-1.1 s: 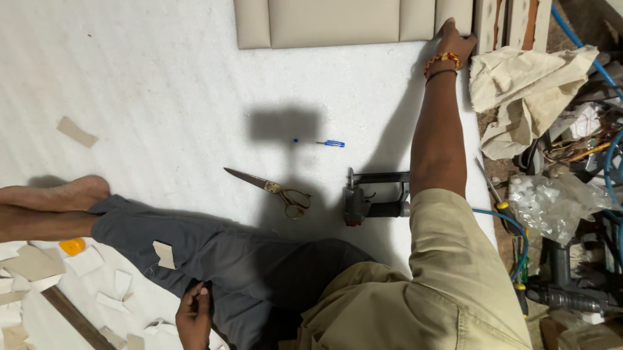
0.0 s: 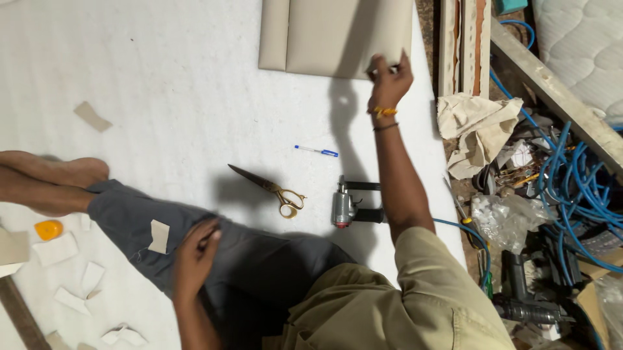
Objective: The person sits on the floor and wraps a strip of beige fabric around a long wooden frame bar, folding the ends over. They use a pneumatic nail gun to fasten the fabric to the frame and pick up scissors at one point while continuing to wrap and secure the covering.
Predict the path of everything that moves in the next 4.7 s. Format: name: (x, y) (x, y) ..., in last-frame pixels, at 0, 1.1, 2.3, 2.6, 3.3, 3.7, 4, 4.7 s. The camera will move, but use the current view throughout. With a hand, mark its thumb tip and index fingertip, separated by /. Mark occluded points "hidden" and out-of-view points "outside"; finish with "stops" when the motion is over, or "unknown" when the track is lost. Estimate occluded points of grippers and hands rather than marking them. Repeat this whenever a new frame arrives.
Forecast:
long wooden bar covered in beige fabric: (391, 27) (149, 179) (117, 219) (141, 224) (182, 217) (194, 225) (200, 220) (189, 246)
left hand: (218, 232)/(217, 221) (200, 185)/(121, 158) (160, 221)/(94, 201) (188, 263)/(117, 240) (238, 263)/(191, 245) (242, 265)/(193, 249) (243, 264)/(204, 246) (222, 267)/(199, 254)
right hand: (378, 47)/(393, 34) (219, 253)/(212, 231) (240, 308)/(222, 299) (232, 257)/(224, 249) (213, 231)/(212, 236) (221, 234)/(215, 238) (226, 230)/(222, 234) (281, 209)/(285, 209)

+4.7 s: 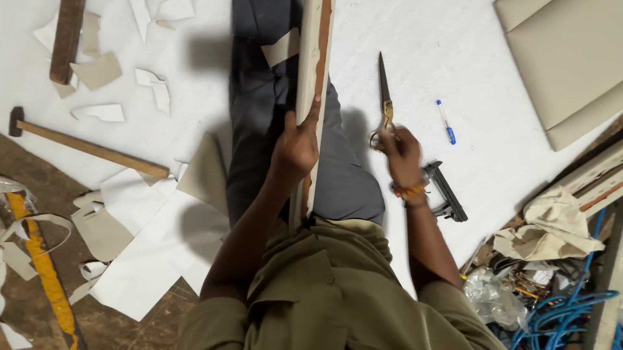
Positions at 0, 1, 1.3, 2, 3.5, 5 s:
long wooden bar covered in beige fabric: (311, 83) (316, 81) (318, 82) (324, 70) (321, 62) (325, 62)
gray pneumatic nail gun with red cap: (437, 192) (377, 107) (361, 110) (426, 155) (410, 175) (416, 169)
left hand: (310, 128)/(316, 99) (314, 131)/(319, 98) (317, 131)/(319, 110) (327, 126)/(320, 83) (330, 100)/(310, 34) (323, 98)/(331, 62)
right hand: (383, 135)/(383, 138) (389, 130)/(390, 114) (380, 129)/(378, 118) (417, 170)/(426, 162) (336, 51)/(326, 57) (403, 177)/(421, 175)

